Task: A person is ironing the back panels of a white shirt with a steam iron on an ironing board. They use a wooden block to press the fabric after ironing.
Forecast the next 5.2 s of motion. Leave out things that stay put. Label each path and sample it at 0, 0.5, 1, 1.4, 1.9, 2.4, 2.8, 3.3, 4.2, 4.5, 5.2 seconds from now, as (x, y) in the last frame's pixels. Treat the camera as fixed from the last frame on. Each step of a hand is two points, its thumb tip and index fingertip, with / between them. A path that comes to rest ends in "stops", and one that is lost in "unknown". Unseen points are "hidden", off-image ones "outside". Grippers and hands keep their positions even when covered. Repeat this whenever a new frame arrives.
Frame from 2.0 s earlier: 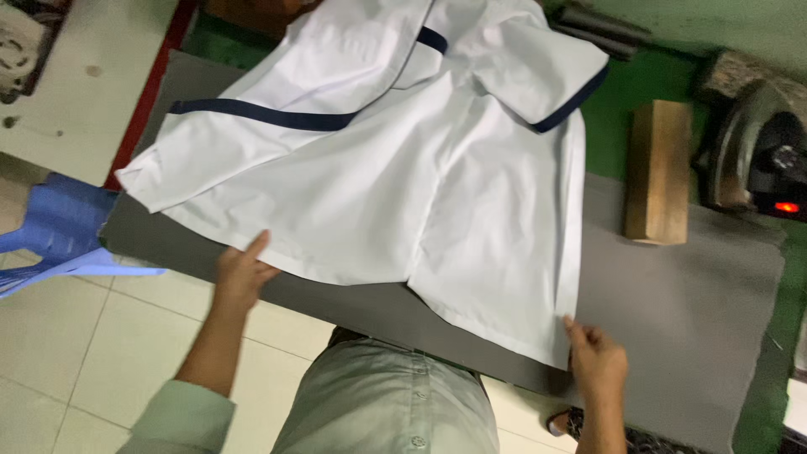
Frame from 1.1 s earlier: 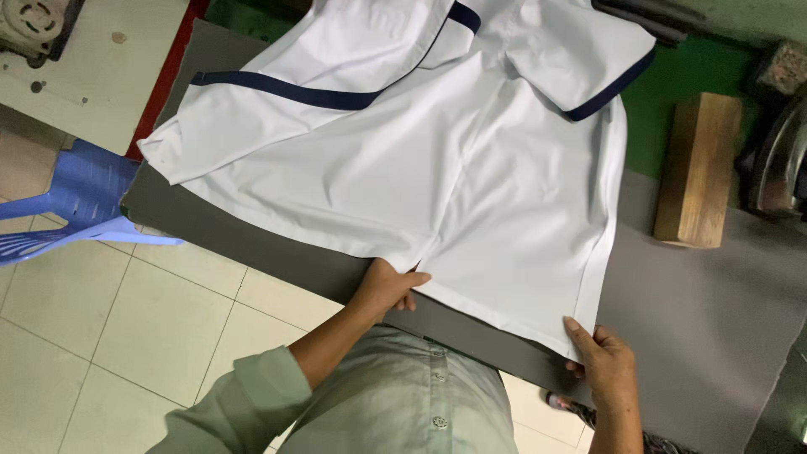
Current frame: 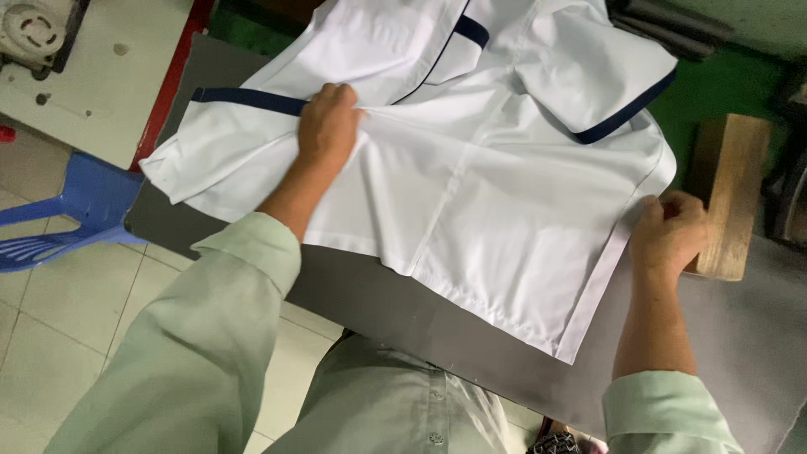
white shirt with navy trim: (441, 145) (430, 153) (421, 157) (424, 158) (432, 158) (429, 159) (426, 157) (423, 156) (427, 152) (421, 151) (415, 153)
left hand: (365, 115)/(350, 104) (337, 251)/(340, 231) (359, 228)/(360, 227) (465, 272)/(478, 249) (471, 285)/(479, 251) (433, 337)/(444, 299) (485, 263)/(492, 223) (376, 277)/(385, 253) (203, 227)/(206, 205) (154, 175)/(148, 173) (349, 203)/(358, 189)
right hand: (651, 208)/(657, 207) (492, 323)/(539, 287) (466, 353)/(506, 311) (474, 301)/(506, 269) (482, 308)/(526, 271) (490, 359)/(541, 325) (527, 262)/(585, 233) (504, 281)/(557, 254) (434, 288)/(466, 252) (372, 316)/(381, 271) (414, 256)/(435, 215)

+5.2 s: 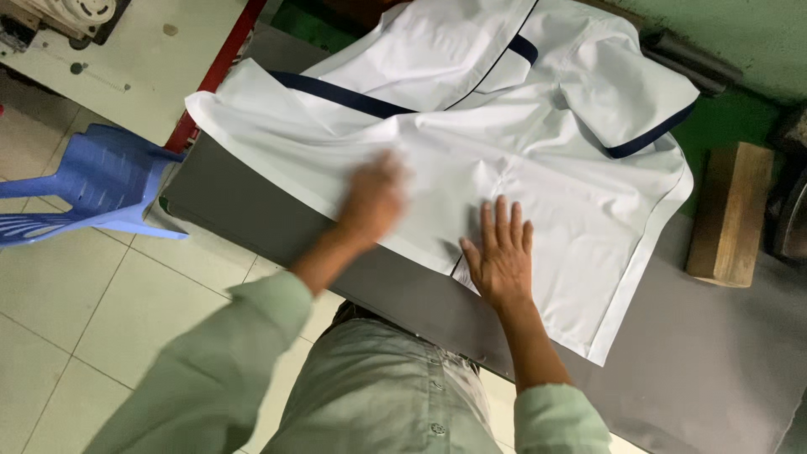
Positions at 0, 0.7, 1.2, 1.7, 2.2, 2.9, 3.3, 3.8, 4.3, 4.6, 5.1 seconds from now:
black steam iron: (792, 221) (792, 221) (792, 221) (792, 221) (792, 221) (792, 221) outside (760, 402) (676, 402) (683, 404) outside
left hand: (400, 193)/(411, 181) (503, 279)/(514, 239) (511, 298)/(523, 260) (545, 249)/(567, 214) (528, 301)/(544, 257) (560, 324)/(570, 283) (566, 328)/(582, 286) (565, 325)/(577, 282) (554, 323)/(563, 280) (557, 329)/(569, 289) (640, 435)/(666, 384)
right hand: (462, 247)/(485, 210) (541, 278)/(587, 260) (537, 309)/(584, 289) (570, 247)/(603, 223) (559, 295)/(606, 272) outside outside outside (731, 370)/(723, 417) (740, 371)/(731, 417) (788, 439)/outside

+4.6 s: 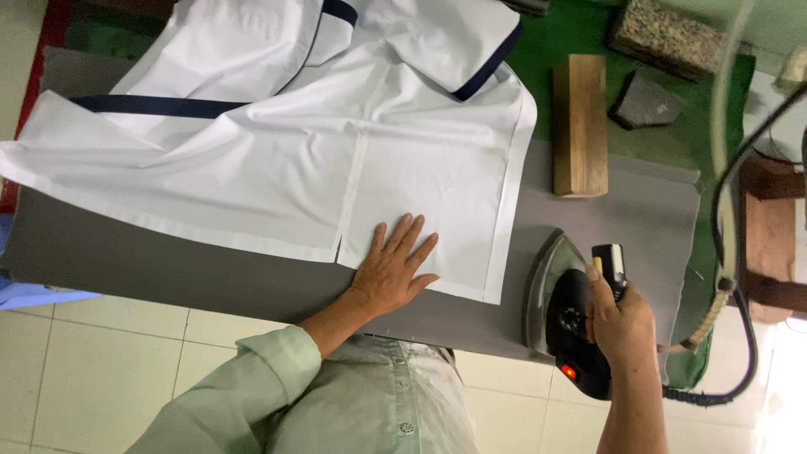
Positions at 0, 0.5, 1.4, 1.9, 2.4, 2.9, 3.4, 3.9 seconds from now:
black steam iron: (574, 315) (619, 354) (606, 285) (605, 284) (598, 295) (598, 290) stops
left hand: (436, 283)/(438, 242) (538, 356)/(553, 303) (523, 432)/(537, 390) outside/(503, 430) (416, 375)/(452, 341) (402, 348)/(407, 306) (271, 275)/(236, 252) (271, 278)/(231, 255)
right hand: (593, 275)/(595, 318) (648, 322)/(654, 359) (625, 253)/(637, 274) (619, 254)/(637, 272) (605, 267)/(621, 306) (598, 261)/(615, 309) (322, 338)/(318, 313) (440, 388)/(472, 350)

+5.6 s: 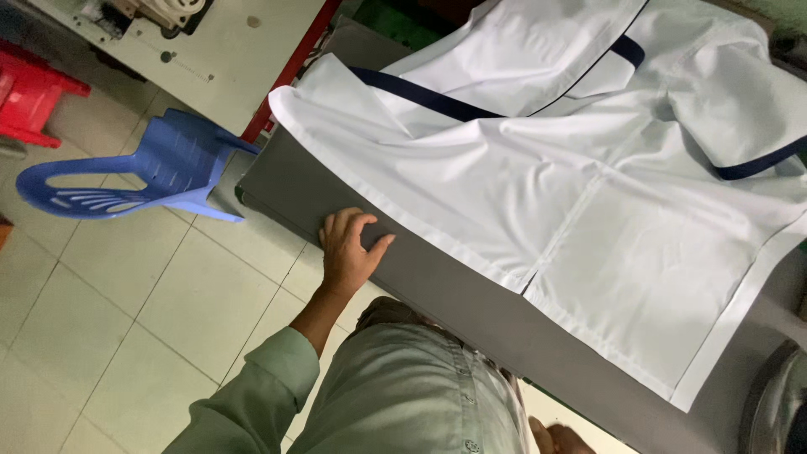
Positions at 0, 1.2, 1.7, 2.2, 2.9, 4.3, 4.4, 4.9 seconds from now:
black steam iron: (779, 410) (779, 410) (779, 410) (790, 434) outside (762, 382) (767, 383) (773, 384)
left hand: (392, 243)/(374, 227) (581, 269)/(592, 222) (478, 219)/(466, 179) (637, 379)/(672, 344) outside outside outside outside
right hand: (534, 427)/outside (653, 308)/(711, 288) (629, 286)/(678, 256) outside outside outside outside outside

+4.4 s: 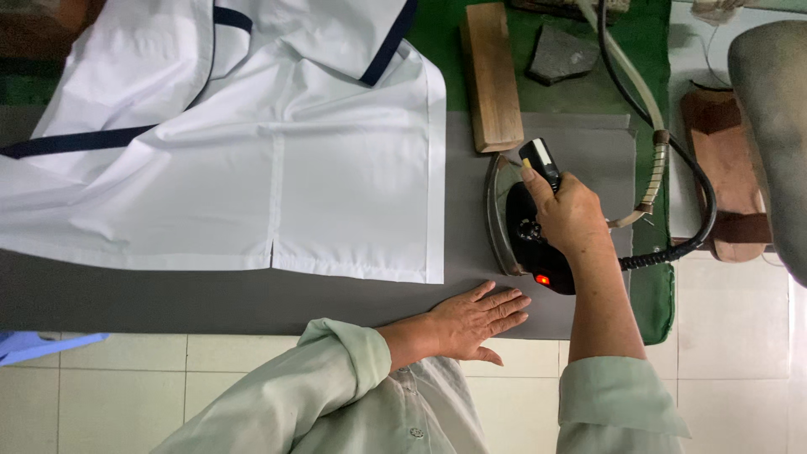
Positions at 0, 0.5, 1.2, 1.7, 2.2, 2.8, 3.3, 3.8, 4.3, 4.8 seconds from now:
black steam iron: (530, 221) (526, 221) (517, 239) (490, 273) (426, 272) (384, 268) (355, 272) (323, 273) (300, 272) (278, 280)
left hand: (501, 371)/(525, 321) (488, 356)/(515, 330) (433, 320)/(434, 271) (352, 302)/(328, 256) (355, 306)/(335, 255) (346, 305)/(318, 255) (329, 307)/(300, 264) (239, 274)/(236, 257) (244, 224)/(238, 215) (238, 224)/(251, 212)
right hand: (531, 178)/(552, 210) (535, 176)/(552, 211) (505, 207)/(540, 227) (476, 261)/(504, 259) (427, 280)/(442, 263) (387, 284)/(396, 263) (355, 285)/(365, 267) (324, 285)/(334, 267) (299, 281)/(314, 263) (259, 294)/(284, 280)

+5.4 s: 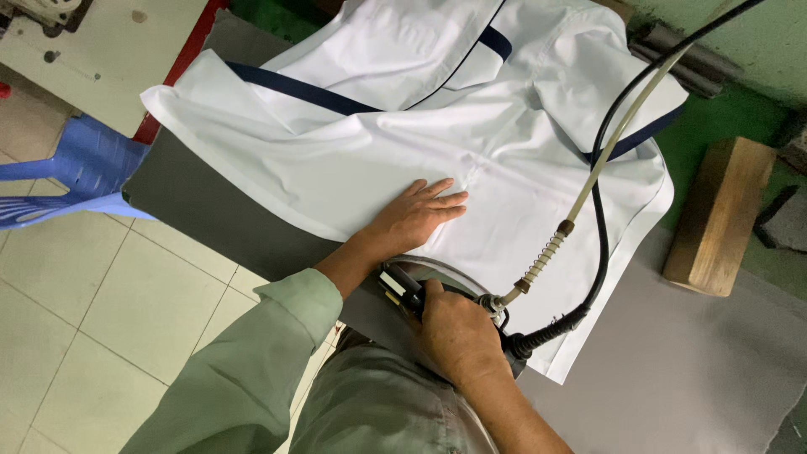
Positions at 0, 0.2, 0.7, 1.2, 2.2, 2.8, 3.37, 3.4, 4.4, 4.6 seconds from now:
black steam iron: (435, 305) (433, 308) (450, 323) (452, 328) (456, 331) (466, 344) (466, 347) (466, 347) (445, 311) (448, 302)
left hand: (429, 221)/(463, 217) (428, 220)/(462, 217) (427, 221)/(465, 216) (426, 223)/(464, 216) (379, 270)/(391, 250) (414, 334)/(404, 287) (426, 336)/(413, 283) (427, 336)/(413, 283) (421, 237)/(434, 203) (421, 236)/(432, 203)
right hand: (414, 320)/(434, 310) (412, 318)/(433, 310) (427, 335)/(453, 327) (433, 337)/(462, 337) (440, 345)/(460, 330) (456, 351)/(484, 350) (449, 354)/(486, 353) (446, 356)/(485, 354) (460, 275)/(471, 298) (468, 264)/(479, 286)

